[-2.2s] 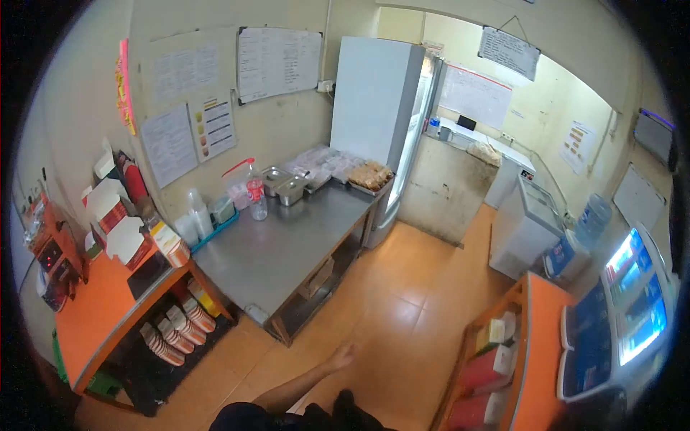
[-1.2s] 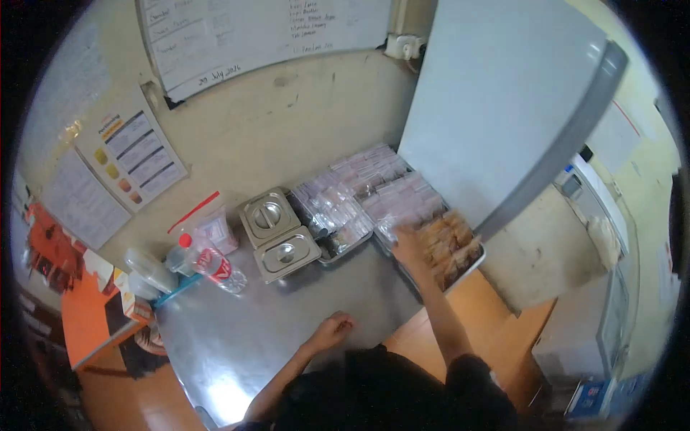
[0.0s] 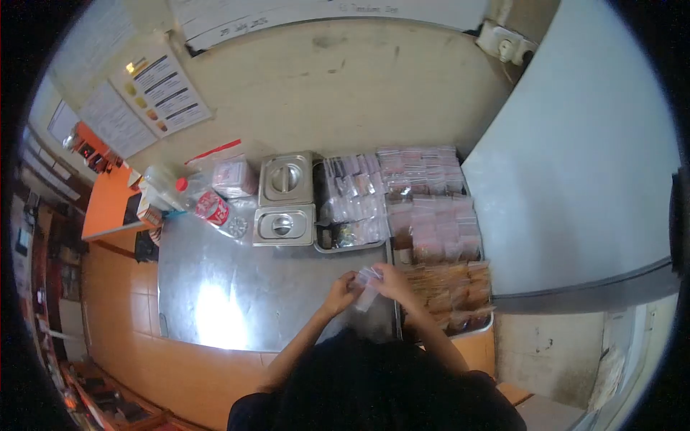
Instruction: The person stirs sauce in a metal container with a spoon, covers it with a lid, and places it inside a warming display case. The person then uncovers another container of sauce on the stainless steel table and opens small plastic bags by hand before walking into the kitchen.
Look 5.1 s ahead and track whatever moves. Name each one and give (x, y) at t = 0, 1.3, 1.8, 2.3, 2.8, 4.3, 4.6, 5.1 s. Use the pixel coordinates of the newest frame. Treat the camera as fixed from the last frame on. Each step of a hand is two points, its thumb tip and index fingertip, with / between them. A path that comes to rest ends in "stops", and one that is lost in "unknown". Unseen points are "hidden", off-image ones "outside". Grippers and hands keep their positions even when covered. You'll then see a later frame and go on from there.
steel sauce container: (284, 227) (277, 249) (267, 271) (264, 279) (263, 278) (380, 394) outside outside
steel container lid: (284, 225) (280, 220) (308, 234) (293, 186) (296, 173) (292, 200) (292, 200) hidden
metal spoon: hidden (291, 266) (275, 293) (272, 300) (269, 296) (381, 422) outside outside
left hand: (362, 287)/(361, 277) (243, 262)/(260, 258) (245, 281)/(249, 274) (253, 297)/(252, 292) (262, 301)/(263, 293) (353, 414)/(369, 396) outside outside
right hand: (370, 280)/(373, 269) (281, 220)/(282, 220) (308, 226)/(303, 229) (297, 178)/(285, 179) (307, 159)/(293, 157) (379, 429)/(383, 429) outside outside

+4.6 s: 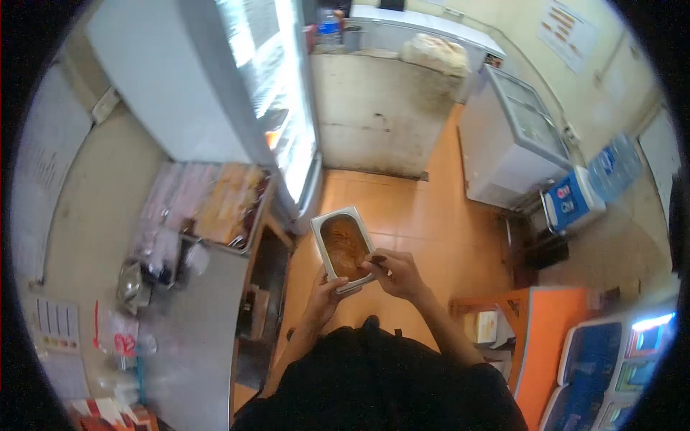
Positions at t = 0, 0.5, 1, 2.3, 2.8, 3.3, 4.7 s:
steel sauce container: (345, 249) (479, 218) (531, 186) (559, 187) (552, 196) (557, 193) (558, 191)
metal spoon: (362, 262) (486, 208) (543, 183) (562, 188) (559, 191) (562, 198) (563, 199)
left hand: (345, 279)/(342, 259) (471, 236)/(470, 221) (522, 191)/(522, 189) (555, 185)/(554, 185) (547, 194)/(548, 194) (552, 191)/(552, 192) (553, 188)/(553, 190)
right hand: (369, 265)/(370, 263) (488, 204)/(489, 202) (543, 182)/(542, 185) (563, 188)/(561, 189) (561, 193)/(559, 194) (567, 202)/(563, 200) (568, 201)/(563, 199)

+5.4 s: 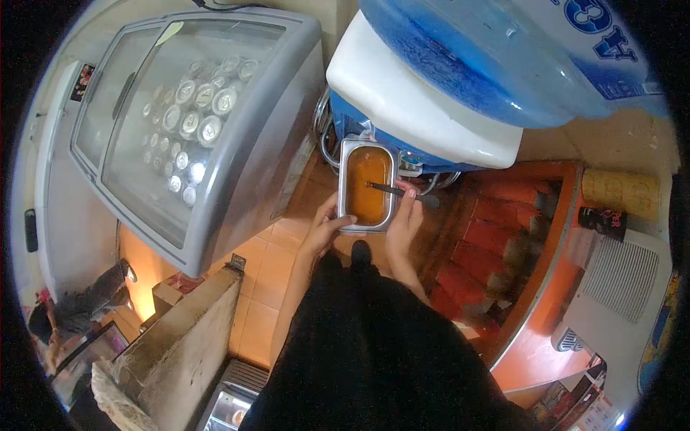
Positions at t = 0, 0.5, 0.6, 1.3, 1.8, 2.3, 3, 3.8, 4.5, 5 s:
steel sauce container: (368, 186) (367, 206) (366, 209) (319, 317) outside outside outside outside stops
metal spoon: (397, 192) (367, 207) (368, 205) (332, 357) outside outside outside outside outside outside
left hand: (354, 219)/(352, 188) (358, 241)/(353, 209) (358, 246)/(353, 213) (329, 357)/(310, 321) outside outside outside outside stops
right hand: (411, 191)/(394, 185) (378, 218)/(373, 209) (380, 219)/(375, 210) (330, 361)/(331, 354) outside outside outside outside stops

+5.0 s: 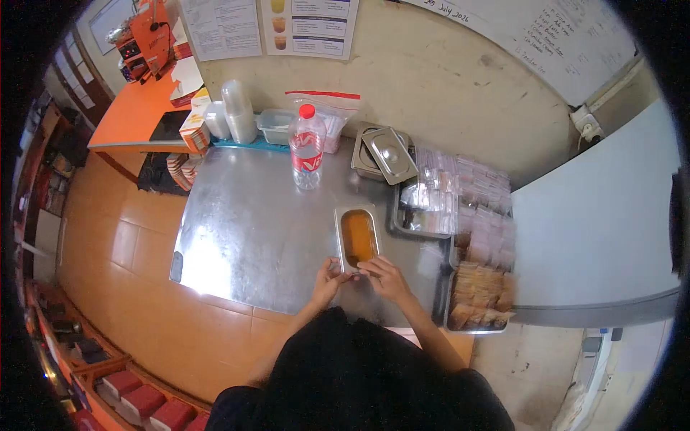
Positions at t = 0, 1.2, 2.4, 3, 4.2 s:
steel sauce container: (358, 238) (362, 238) (302, 251) (95, 309) hidden
steel container lid: (389, 155) (399, 170) (303, 242) (100, 302) hidden
metal spoon: (358, 265) (364, 263) hidden (111, 325) hidden
left hand: (348, 272)/(341, 263) (354, 271)/(342, 251) (285, 289)/(288, 262) (107, 333)/(101, 322) unknown
right hand: (365, 272)/(363, 264) (406, 183)/(411, 169) (317, 247)/(316, 219) (97, 305)/(88, 288) unknown

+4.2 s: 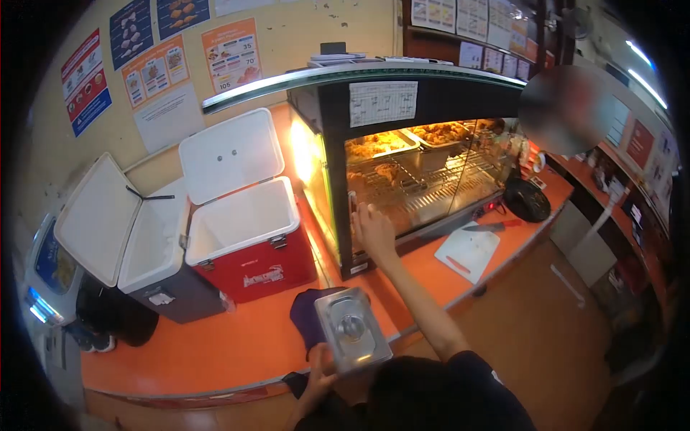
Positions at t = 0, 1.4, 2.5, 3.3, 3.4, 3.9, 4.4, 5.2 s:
steel sauce container: (351, 334) (426, 265) (426, 230) (436, 215) (435, 217) (434, 209) (441, 188) (424, 169)
steel container lid: (351, 329) (424, 261) (425, 226) (435, 211) (434, 213) (432, 205) (439, 180) (426, 160)
metal spoon: hidden (451, 289) (445, 255) (452, 245) (451, 247) (449, 239) (449, 207) hidden
sliding glass door: (408, 181) (486, 158) (482, 163) stops
steel container: (432, 159) (432, 159) (432, 159) (439, 156) (441, 156) (444, 156) (449, 157) (449, 157)
left hand: (341, 373)/(330, 346) (436, 292)/(417, 281) (429, 255)/(414, 242) (437, 244)/(420, 223) (436, 247)/(420, 225) (434, 239)/(417, 217) (435, 207)/(425, 187) (418, 159)/(418, 154)
right hand: (356, 215)/(364, 212) (460, 176)/(463, 176) (444, 209)/(438, 209) (428, 150)/(431, 148) (429, 150)/(433, 149) (440, 148)/(445, 143) (460, 162)/(449, 162) (429, 165)/(427, 158)

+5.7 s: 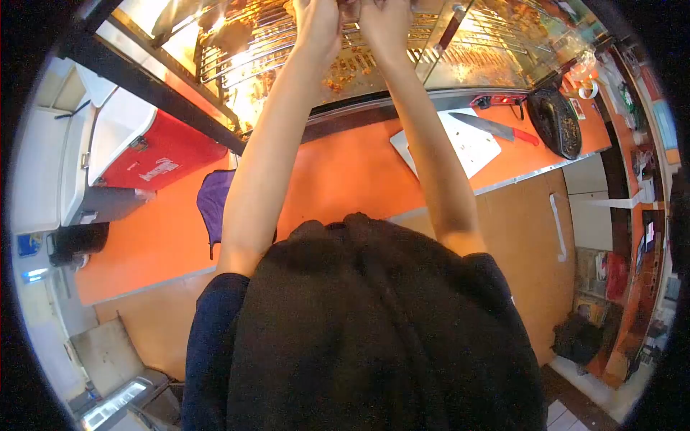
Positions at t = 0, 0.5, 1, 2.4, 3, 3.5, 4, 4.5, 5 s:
steel sauce container: (350, 9) outside outside (366, 2) (366, 1) outside outside stops
right hand: outside outside outside outside outside (414, 4)/outside (394, 1)/outside outside outside

